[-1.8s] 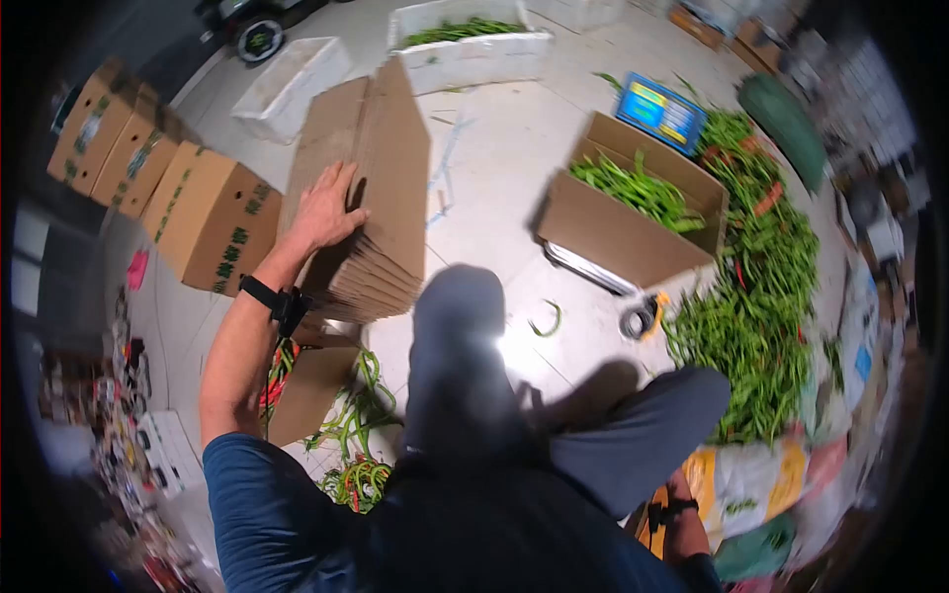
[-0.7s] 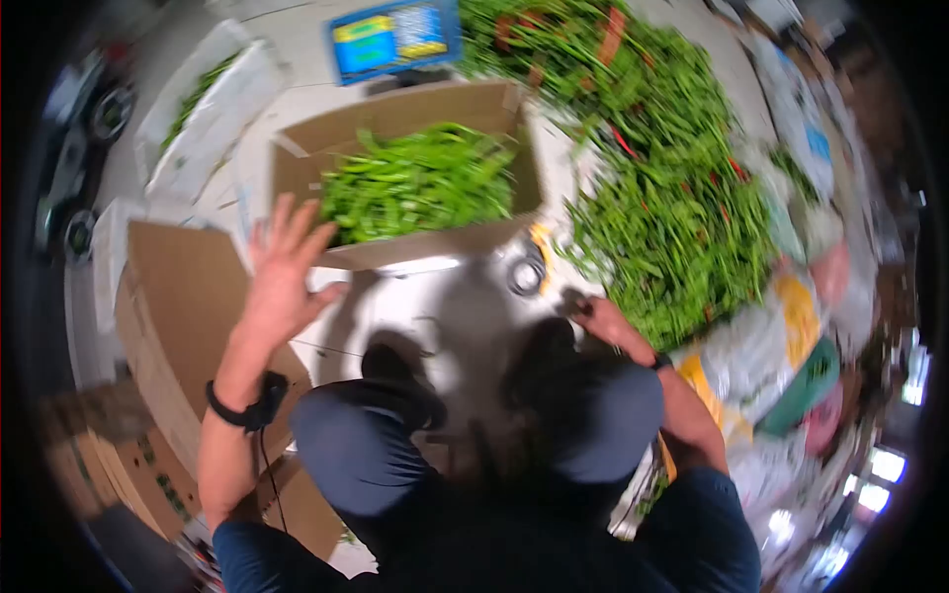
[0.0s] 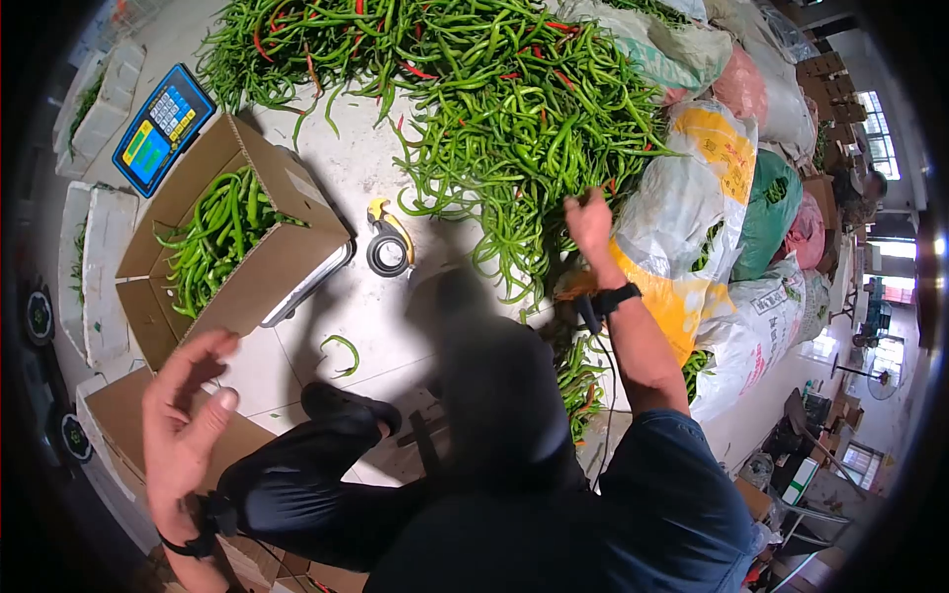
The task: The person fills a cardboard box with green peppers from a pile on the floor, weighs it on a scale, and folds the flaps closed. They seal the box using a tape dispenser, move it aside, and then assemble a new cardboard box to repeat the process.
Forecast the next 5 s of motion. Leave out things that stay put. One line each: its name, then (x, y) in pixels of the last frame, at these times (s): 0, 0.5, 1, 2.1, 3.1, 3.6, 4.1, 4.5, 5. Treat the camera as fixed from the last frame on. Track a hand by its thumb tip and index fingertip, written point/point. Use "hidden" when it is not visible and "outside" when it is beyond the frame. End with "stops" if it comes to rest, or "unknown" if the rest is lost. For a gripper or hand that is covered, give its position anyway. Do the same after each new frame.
large bunch of green peppers: hidden (569, 156) (572, 137) (690, 128) hidden (69, 301) (119, 304) (125, 312) (128, 312)
left hand: (238, 393)/(225, 335) (329, 357)/(334, 334) (323, 331)/(334, 322) (306, 355)/(318, 341) (161, 338)/(124, 303) (118, 357)/(123, 336) (129, 335)/(136, 313) (123, 339)/(121, 324) (165, 309)/(148, 281)
right hand: (562, 200)/(581, 189) (535, 177)/(567, 143) (555, 160)/(577, 140) (714, 115)/(706, 100) unknown

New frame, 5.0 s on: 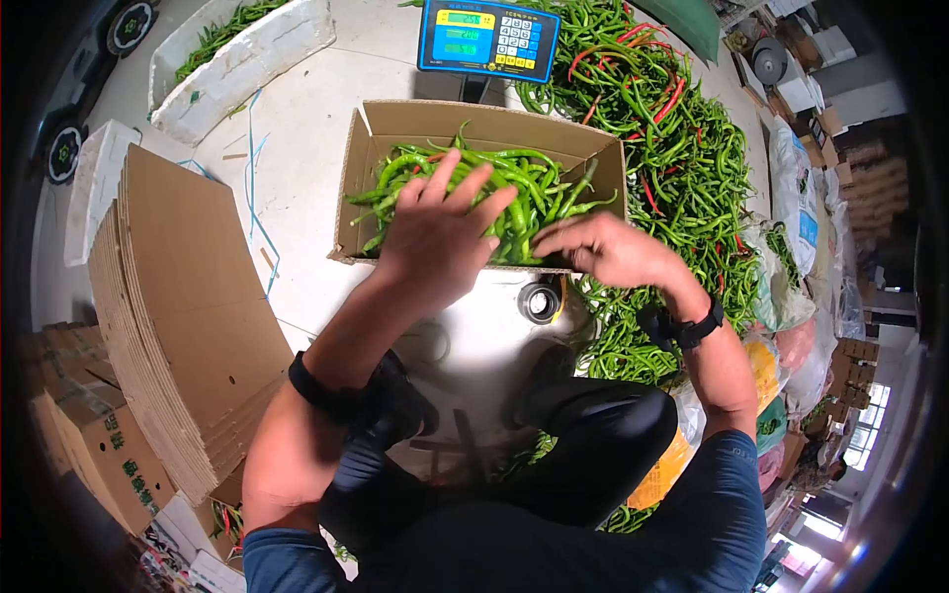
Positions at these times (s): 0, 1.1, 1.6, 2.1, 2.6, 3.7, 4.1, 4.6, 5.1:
red-tipped green pepper: hidden (535, 145) (483, 163) (434, 185) (334, 177) hidden hidden hidden hidden
left hand: (480, 226)/(494, 186) (472, 249)/(459, 247) (450, 165)/(464, 146) (419, 158)/(418, 164) (292, 175)/(297, 157) (186, 546)/(180, 551) (332, 416)/(320, 359) (466, 228)/(490, 135) (487, 217)/(494, 167)
right hand: (579, 245)/(549, 235) (554, 178)/(536, 171) (525, 206)/(531, 226) (568, 168)/(551, 177) (591, 196)/(585, 191) (632, 278)/(627, 260) (639, 288)/(642, 283) (610, 356)/(615, 344) (607, 376)/(610, 366)

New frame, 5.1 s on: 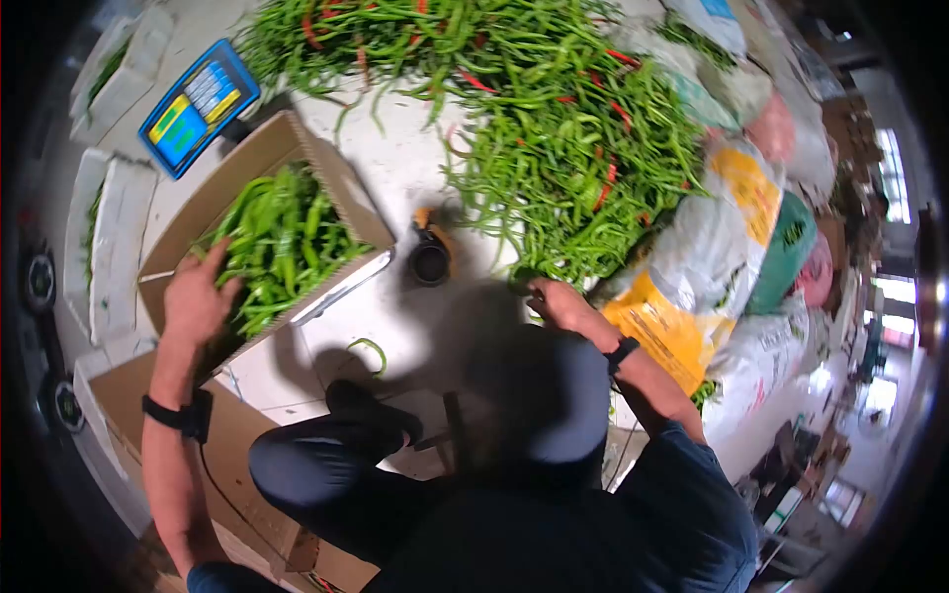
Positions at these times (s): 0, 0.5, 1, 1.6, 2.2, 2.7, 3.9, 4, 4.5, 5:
small bunch of green peppers: hidden hidden (587, 181) (611, 193) (648, 168) (202, 106) (181, 237) (180, 243) (216, 251) (216, 266)
orange-tipped green pepper: hidden hidden hidden hidden (697, 165) (211, 8) (152, 208) (148, 210) (173, 174) (98, 129)
left hand: (241, 279)/(224, 232) (232, 287)/(217, 228) (375, 368)/(369, 319) (379, 363)/(390, 339) (369, 367)/(380, 351) (232, 347)/(244, 327) (166, 306)/(171, 294) (167, 306)/(175, 297) (168, 317)/(180, 310) (137, 354)/(142, 333)
right hand: (531, 301)/(533, 286) (600, 207)/(608, 207) (562, 186)/(598, 191) (599, 204)/(606, 207) (670, 201)/(648, 184) (212, 135)/(209, 105) (175, 270)/(166, 242) (167, 268)/(159, 239) (166, 199)/(182, 200) (76, 137)/(105, 131)

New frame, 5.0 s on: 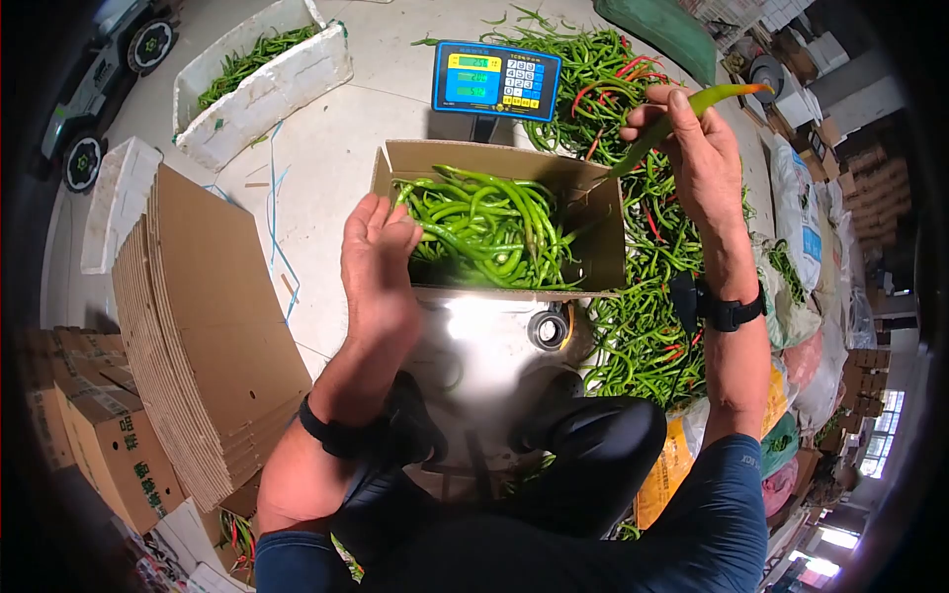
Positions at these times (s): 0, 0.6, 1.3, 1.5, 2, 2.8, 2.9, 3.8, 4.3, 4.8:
orange-tipped green pepper: (675, 116) (732, 200) (643, 329) (641, 330) (653, 345) (665, 353) (660, 365) (691, 374) (732, 351) (724, 333)
left hand: (400, 219)/(384, 202) (396, 218)/(377, 195) (430, 232)/(420, 210) (425, 229)/(414, 206) (428, 233)/(421, 212) (544, 321)/(548, 311) (553, 331)/(556, 322) (553, 334)/(552, 328) (525, 297)/(527, 287) (358, 241)/(358, 224)
right hand: (671, 96)/(641, 99) (739, 194)/(710, 211) (634, 329)/(629, 322) (634, 328)/(627, 334) (652, 342)/(645, 334) (658, 358)/(657, 356) (661, 362)/(658, 350) (680, 370)/(681, 381) (721, 349)/(722, 358) (717, 333)/(710, 339)

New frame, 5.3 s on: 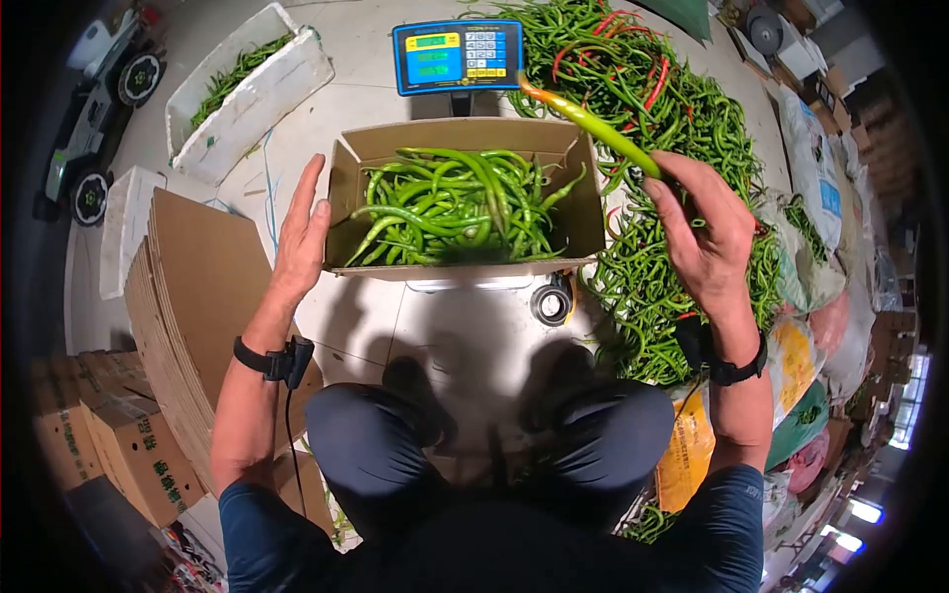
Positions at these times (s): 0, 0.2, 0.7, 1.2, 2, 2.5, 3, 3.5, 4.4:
brown cardboard box: (466, 200) (466, 200) (466, 200) (466, 200) (467, 211) (461, 207) (466, 218) (463, 211) (462, 223)
orange-tipped green pepper: (611, 136) (475, 176) (605, 118) hidden hidden hidden hidden hidden hidden
left hand: (329, 204)/(319, 160) (327, 222)/(324, 190) (373, 220)/(380, 219) (366, 215)/(375, 184) (452, 252)/(476, 211) (477, 235)/(499, 181) (488, 253)/(511, 212) (490, 252)/(516, 204) (489, 255)/(504, 205)
right hand: (650, 188)/(655, 161) (541, 195)/(534, 172) (611, 172)/(615, 143) (620, 216)/(621, 195) (525, 201)/(537, 161) (534, 195)/(543, 159) (516, 201)/(523, 169) (541, 204)/(522, 157) (527, 218)/(511, 189)

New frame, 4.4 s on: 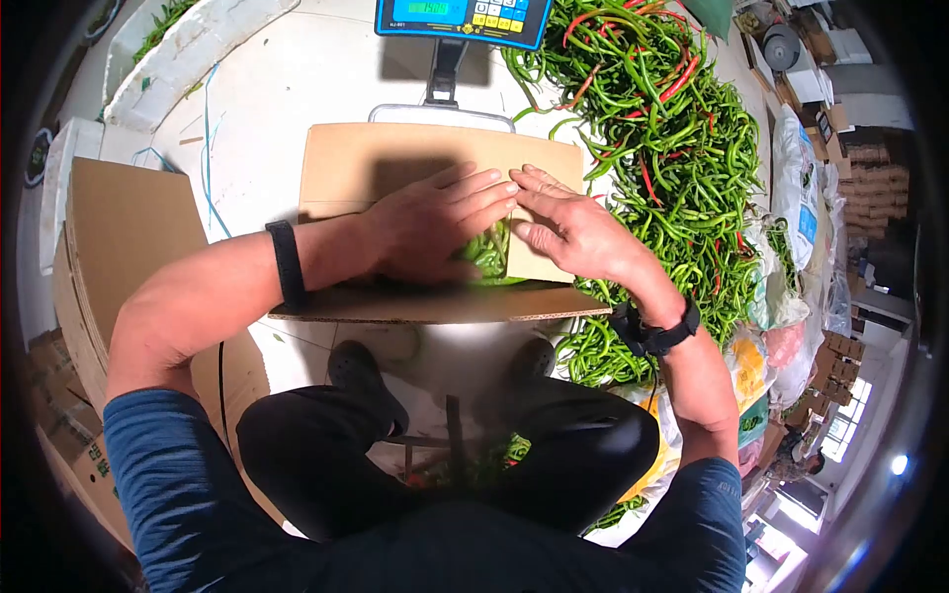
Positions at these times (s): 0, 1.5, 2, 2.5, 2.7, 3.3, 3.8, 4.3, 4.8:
brown cardboard box: (442, 222) (443, 206) (434, 208) (422, 209) (416, 210) stops
yellow tape dispenser: hidden (516, 291) (592, 173) (509, 185) (524, 182) (551, 179) (565, 176) (557, 177) (576, 176)
left hand: (475, 271)/(503, 209) (475, 213)/(484, 155) (476, 216)/(479, 161) (458, 218)/(461, 158) (420, 185)/(424, 143) (377, 158)/(403, 160) (400, 163)/(436, 181) (442, 185)/(474, 179) (451, 195)/(477, 189)
right hand: (533, 237)/(517, 192) (522, 295)/(530, 297) (601, 222)/(624, 181) (513, 214)/(540, 155) (517, 217)/(546, 158) (534, 217)/(561, 158) (536, 214)/(569, 160) (531, 216)/(566, 165) (546, 215)/(575, 170)

